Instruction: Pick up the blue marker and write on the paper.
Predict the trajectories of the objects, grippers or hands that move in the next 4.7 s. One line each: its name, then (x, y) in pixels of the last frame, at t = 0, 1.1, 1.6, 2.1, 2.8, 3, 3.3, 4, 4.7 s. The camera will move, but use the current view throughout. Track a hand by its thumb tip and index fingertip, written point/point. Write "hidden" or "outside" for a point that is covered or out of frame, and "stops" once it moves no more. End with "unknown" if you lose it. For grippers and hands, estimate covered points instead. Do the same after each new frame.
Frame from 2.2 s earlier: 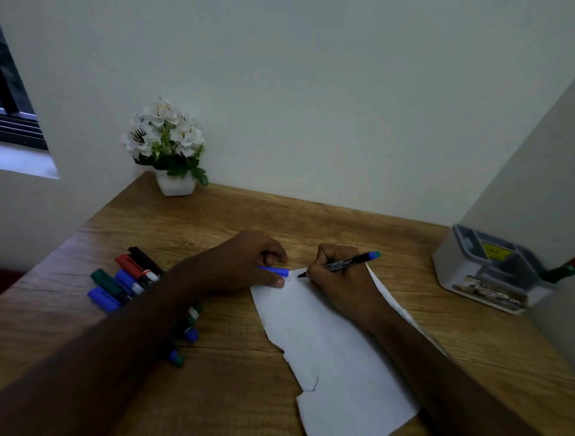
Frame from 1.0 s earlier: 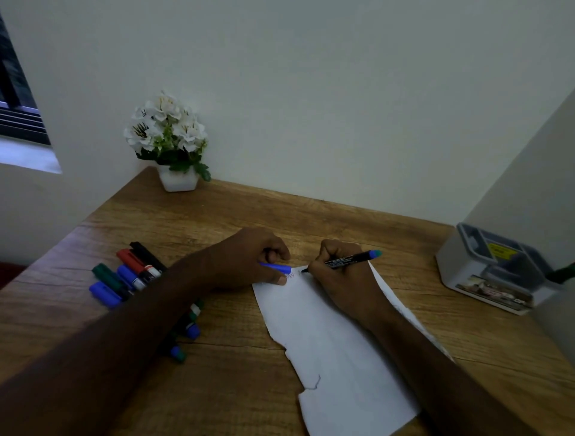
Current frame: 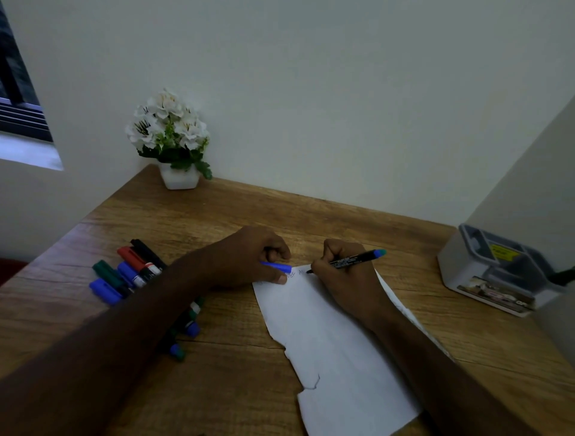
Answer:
right hand: (316, 262)/(333, 272) (324, 260)/(339, 270) (323, 261)/(341, 270) (325, 257)/(337, 267) (322, 259)/(339, 266) stops

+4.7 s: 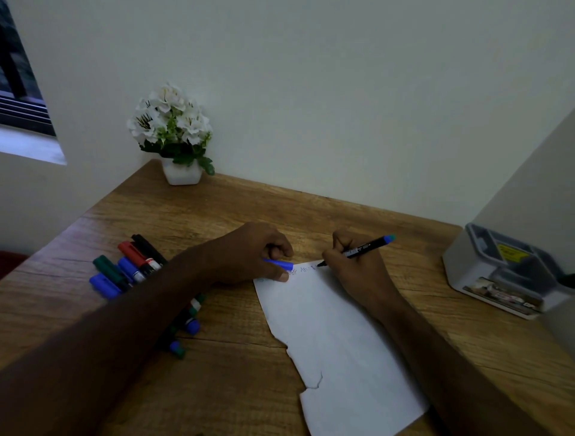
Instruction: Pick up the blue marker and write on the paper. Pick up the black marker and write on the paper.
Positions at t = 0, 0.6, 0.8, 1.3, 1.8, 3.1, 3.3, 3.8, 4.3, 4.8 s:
black-barrelled blue marker: (357, 252) (371, 245) (368, 248) (363, 252) (349, 249) outside outside outside stops
blue marker cap: (280, 264) (283, 264) (282, 253) (294, 245) (307, 250) outside outside outside stops
black marker cap: (142, 244) (142, 244) (142, 244) (142, 244) (142, 244) hidden hidden hidden hidden (153, 237)
left hand: (290, 274)/(295, 250) (286, 273)/(289, 257) (285, 260)/(291, 252) (299, 249)/(303, 243) (313, 254)/(314, 247) (524, 259)/(517, 247) (517, 260)/(509, 247) (424, 234)/(416, 232) (161, 237)/(155, 239) (149, 246)/(153, 237)
right hand: (328, 255)/(346, 263) (340, 245)/(349, 255) (333, 247)/(340, 256) (335, 251)/(337, 256) (319, 249)/(324, 256) outside outside (459, 224)/(460, 221) (203, 257)/(208, 257) (187, 254)/(192, 252)

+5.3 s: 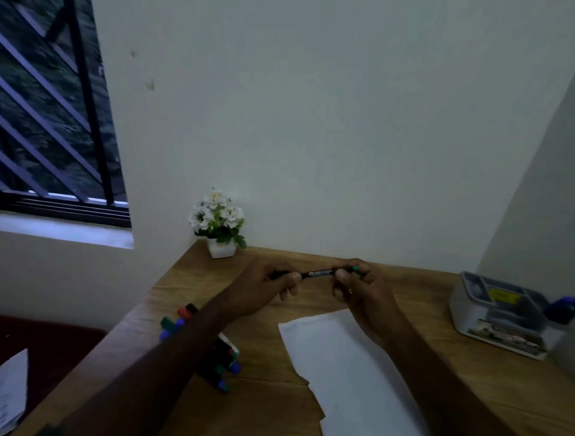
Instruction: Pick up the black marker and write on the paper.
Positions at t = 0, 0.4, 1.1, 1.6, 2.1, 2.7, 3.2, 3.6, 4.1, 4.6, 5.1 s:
slim black marker with green end: (318, 273) (355, 288) (381, 279) (369, 296) stops
black marker cap: (283, 274) (293, 279) (311, 288) (307, 314) stops
black-barrelled blue marker: (242, 329) (292, 317) (178, 347) stops
left hand: (298, 275)/(301, 286) (334, 293)/(337, 294) (314, 294)/(329, 272) (312, 324)/(315, 309) (312, 325)/(315, 314) stops
right hand: (333, 276)/(331, 273) (349, 263)/(341, 288) (383, 252)/(357, 272) (353, 281)/(344, 299) (349, 306)/(354, 316) (348, 307)/(354, 316) (349, 307)/(355, 314) (349, 307)/(355, 315) (349, 307)/(362, 315) stops

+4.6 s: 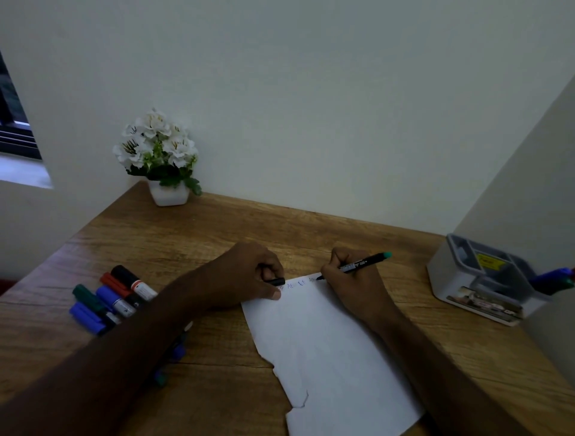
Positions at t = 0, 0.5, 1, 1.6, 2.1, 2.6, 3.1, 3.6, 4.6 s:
black marker cap: (275, 281) (275, 282) (275, 281) (275, 282) (276, 281) (275, 282) (276, 283) (293, 265) hidden
left hand: (280, 293)/(285, 279) (281, 293)/(285, 279) (280, 293)/(286, 278) (279, 294)/(285, 279) (281, 294)/(285, 278) (280, 293)/(285, 278) (274, 283)/(277, 278) (285, 263)/(294, 265) (309, 263)/(314, 270)
right hand: (327, 269)/(340, 279) (326, 268)/(340, 277) (331, 267)/(343, 274) (330, 267)/(341, 274) (331, 267)/(344, 273) (332, 265)/(348, 274) (330, 268)/(326, 274) (325, 269)/(325, 273) (312, 272)/(315, 268)

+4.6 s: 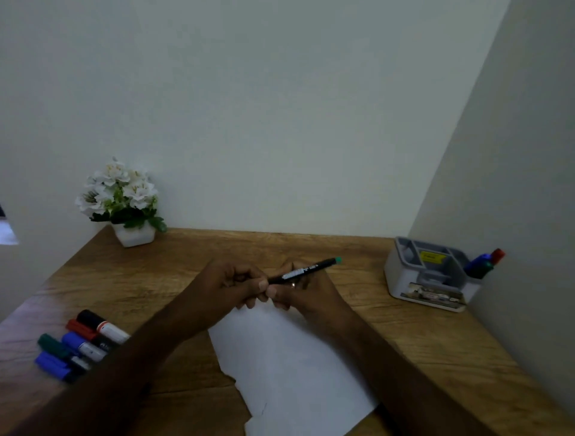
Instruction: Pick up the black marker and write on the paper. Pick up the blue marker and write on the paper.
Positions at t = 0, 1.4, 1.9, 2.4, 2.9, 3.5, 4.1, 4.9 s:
slim black marker with green end: (301, 271) hidden (468, 260) stops
black-barrelled blue marker: (66, 374) (66, 374) (66, 374) (66, 374) (66, 387) (135, 309) (299, 279) (330, 269)
blue marker cap: (54, 367) (54, 367) (54, 367) (54, 367) (54, 365) hidden hidden (252, 299)
left hand: (264, 281)/(269, 287) (415, 241)/(406, 249) (224, 272)/(223, 276) (109, 307)/(116, 306) (91, 317)/(96, 315) (116, 301)/(118, 312) (276, 282)/(287, 263) (261, 307)/(263, 296)
right hand: (267, 289)/(273, 285) (466, 229)/(474, 227) (256, 278)/(259, 278) (116, 345)/(128, 339) (68, 410)/(95, 369) (148, 308)/(152, 310) (284, 253)/(271, 278) (308, 258)/(299, 273)

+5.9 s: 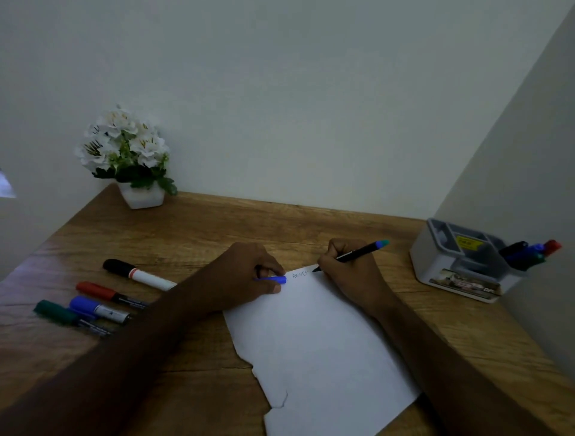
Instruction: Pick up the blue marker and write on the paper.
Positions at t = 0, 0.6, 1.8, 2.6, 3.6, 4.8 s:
black-barrelled blue marker: (352, 255) (351, 255) (352, 255) (356, 252) (358, 251) (362, 248)
right hand: (321, 258)/(332, 269) (321, 258)/(336, 267) (322, 259)/(336, 265) (325, 257)/(342, 263) (328, 257)/(341, 262) (331, 253)/(346, 262)

